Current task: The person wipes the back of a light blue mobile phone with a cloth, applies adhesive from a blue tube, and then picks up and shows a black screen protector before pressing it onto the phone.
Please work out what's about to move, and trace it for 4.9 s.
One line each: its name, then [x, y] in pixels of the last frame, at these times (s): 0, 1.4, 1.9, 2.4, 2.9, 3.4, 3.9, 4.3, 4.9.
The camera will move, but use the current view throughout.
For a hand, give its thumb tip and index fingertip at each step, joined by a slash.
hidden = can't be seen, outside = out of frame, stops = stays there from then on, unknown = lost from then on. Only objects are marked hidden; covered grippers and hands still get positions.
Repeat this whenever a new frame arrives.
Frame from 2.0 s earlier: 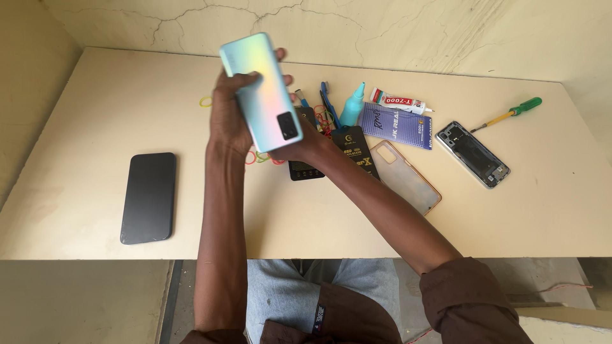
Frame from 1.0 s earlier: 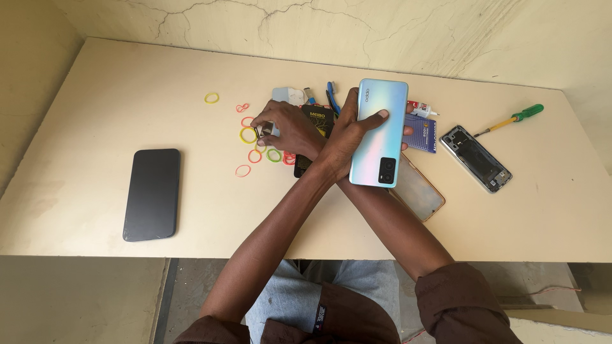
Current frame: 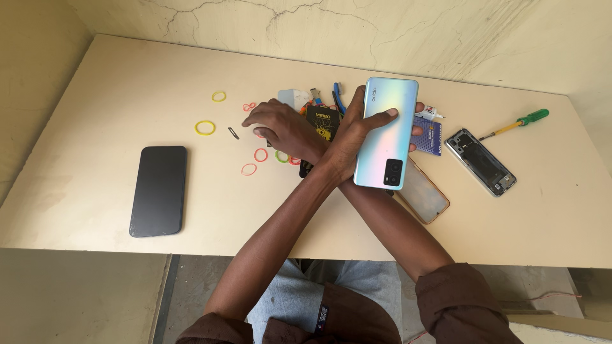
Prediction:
light blue Oppo phone: [385, 133] [362, 110] [357, 109] [349, 107] [357, 121] [342, 106] [302, 92] [305, 92] [318, 98]
left hand: [397, 111]/[390, 87] [362, 85]/[359, 66] [357, 81]/[354, 62] [345, 72]/[350, 39] [361, 88]/[373, 55] [341, 71]/[346, 42] [288, 62]/[279, 38] [290, 63]/[283, 40] [299, 55]/[312, 30]
right hand: [258, 131]/[248, 124] [242, 151]/[247, 149] [249, 130]/[248, 130] [255, 125]/[261, 112] [288, 130]/[280, 120] [249, 150]/[253, 146] [254, 139]/[258, 125] [256, 142]/[258, 130] [284, 135]/[283, 126]

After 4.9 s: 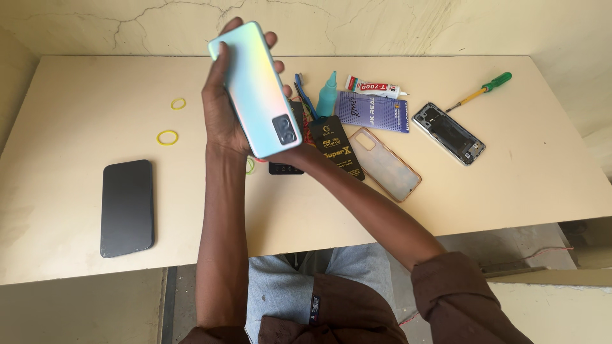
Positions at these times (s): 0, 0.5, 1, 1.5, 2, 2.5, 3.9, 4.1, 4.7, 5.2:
light blue Oppo phone: [256, 90] [288, 118] [296, 121] [295, 124] [293, 126] [292, 128] [294, 133] [295, 131] [288, 69] [298, 112]
small thin dark metal blade: hidden hidden [325, 75] [323, 77] [318, 76] [317, 81] [325, 91] [327, 91] [329, 70] [330, 49]
left hand: [224, 48]/[237, 19] [311, 81]/[310, 63] [327, 95]/[320, 75] [325, 98]/[318, 78] [324, 106]/[314, 83] [326, 108]/[313, 87] [330, 124]/[316, 89] [327, 125]/[316, 91] [180, 72]/[259, 19] [315, 96]/[322, 58]
right hand: [241, 133]/[240, 124] [347, 47]/[329, 39] [332, 76]/[333, 64] [329, 78]/[331, 67] [324, 80]/[324, 74] [327, 81]/[321, 78] [333, 95]/[329, 85] [332, 97]/[329, 87] [323, 61]/[322, 61] [334, 52]/[335, 47]

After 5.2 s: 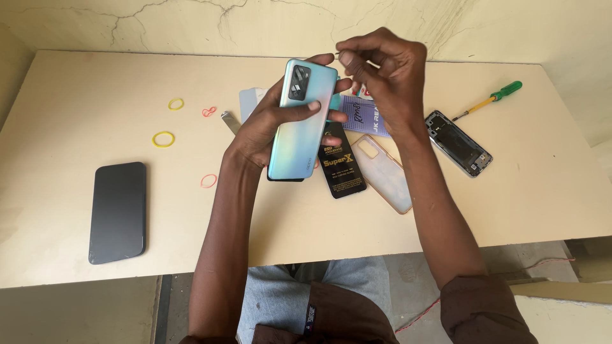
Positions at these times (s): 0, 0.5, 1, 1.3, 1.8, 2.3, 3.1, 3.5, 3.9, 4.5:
light blue Oppo phone: [301, 119] [294, 124] [298, 125] [297, 126] [297, 126] [297, 127] [292, 132] [291, 136] [296, 141] [283, 122]
small thin dark metal blade: [338, 54] [329, 71] [331, 75] [329, 77] [329, 78] [328, 79] [326, 87] [334, 94] [339, 99] hidden
left hand: [320, 104]/[329, 62] [317, 90]/[325, 68] [325, 100]/[319, 75] [325, 100]/[321, 75] [324, 100]/[320, 77] [325, 99]/[320, 78] [326, 110]/[320, 88] [327, 120]/[318, 89] [330, 128]/[330, 100] [293, 78]/[305, 62]
right hand: [342, 56]/[343, 50] [335, 76]/[335, 65] [343, 73]/[339, 64] [342, 75]/[335, 69] [341, 76]/[335, 72] [343, 77]/[335, 75] [342, 83]/[329, 80] [338, 93]/[352, 63] [344, 103]/[342, 73] [332, 65]/[330, 65]

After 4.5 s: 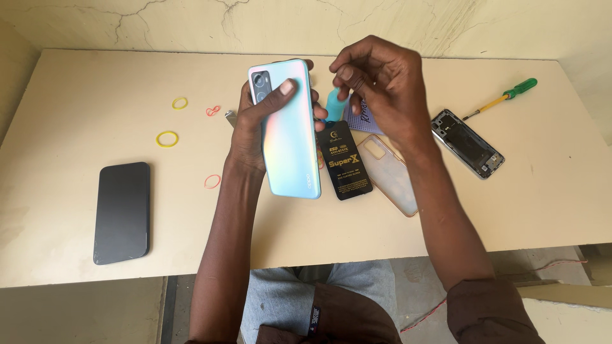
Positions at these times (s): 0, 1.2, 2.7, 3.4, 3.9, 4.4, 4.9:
light blue Oppo phone: [287, 128] [266, 97] [272, 103] [272, 101] [279, 87] [310, 131] [302, 131]
small thin dark metal blade: hidden [309, 104] [318, 115] hidden hidden [350, 73] [339, 86]
left hand: [296, 84]/[308, 67] [231, 71]/[229, 41] [271, 73]/[272, 49] [253, 70]/[259, 47] [166, 76]/[257, 29] [329, 123]/[335, 74] [325, 108]/[326, 78]
right hand: [336, 71]/[334, 71] [316, 107]/[317, 96] [323, 119]/[323, 111] [332, 96]/[329, 85] [330, 99]/[333, 92] [358, 74]/[358, 68] [347, 85]/[340, 78]

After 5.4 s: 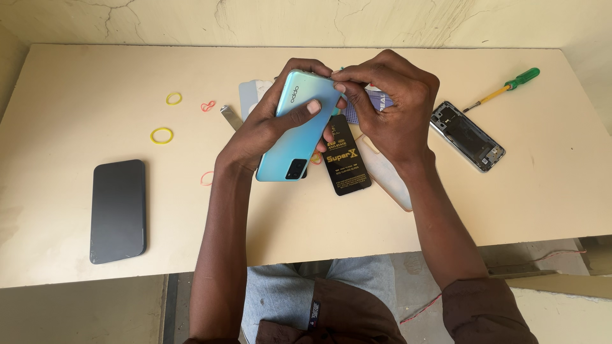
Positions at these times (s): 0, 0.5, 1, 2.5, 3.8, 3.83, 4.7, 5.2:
light blue Oppo phone: [298, 126] [298, 127] [297, 132] [236, 101] [235, 102] [238, 103] [278, 103] [278, 103]
black MEIBO screen protector: [286, 157] [286, 157] [286, 157] [286, 157] [325, 64] [334, 54] [385, 55] [382, 60]
small thin dark metal blade: [334, 80] [333, 82] [328, 83] hidden [276, 176] stops
left hand: [323, 108]/[325, 74] [327, 107]/[327, 76] [329, 110]/[326, 83] [187, 43]/[222, 12] [223, 52]/[253, 34] [233, 55]/[259, 37] [283, 73]/[284, 39] [291, 73]/[285, 41]
right hand: [339, 79]/[339, 73] [346, 80]/[339, 78] [354, 89]/[336, 83] [299, 148]/[296, 145] [311, 84]/[317, 60] [318, 79]/[325, 57] [315, 99]/[322, 96] [315, 105]/[323, 102]

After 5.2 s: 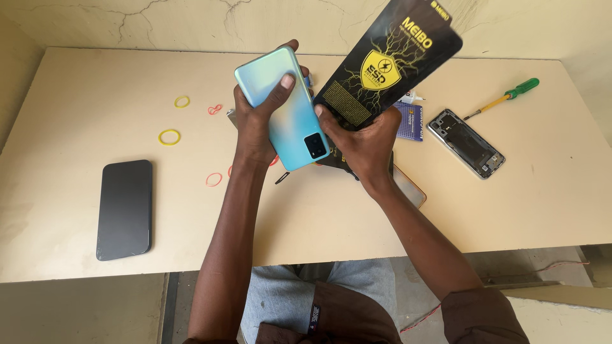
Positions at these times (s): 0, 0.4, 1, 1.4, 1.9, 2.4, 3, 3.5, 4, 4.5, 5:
light blue Oppo phone: [284, 109] [287, 113] [297, 124] [299, 125] [297, 123] [304, 127] [311, 138] [309, 149] [310, 159] [313, 171] [331, 88]
black MEIBO screen protector: [383, 70] [385, 81] [390, 67] [384, 64] [380, 71] [378, 70] [388, 66] [393, 66] [373, 66] [360, 73] [440, 46]
left hand: [297, 80]/[292, 51] [307, 85]/[297, 55] [318, 94]/[313, 67] [320, 93]/[316, 65] [312, 88]/[308, 60] [315, 84]/[326, 65] [335, 104]/[333, 86] [342, 126]/[339, 109] [348, 139]/[344, 126] [357, 155]/[350, 143] [283, 95]/[294, 60]
right hand: [319, 111]/[327, 108] [319, 111]/[334, 101] [328, 110]/[345, 87] [329, 116]/[338, 94] [332, 115]/[343, 90] [334, 113]/[347, 102] [344, 104]/[350, 94] [344, 113]/[353, 93] [346, 119]/[350, 105] [337, 126]/[344, 110] [397, 69]/[400, 71]

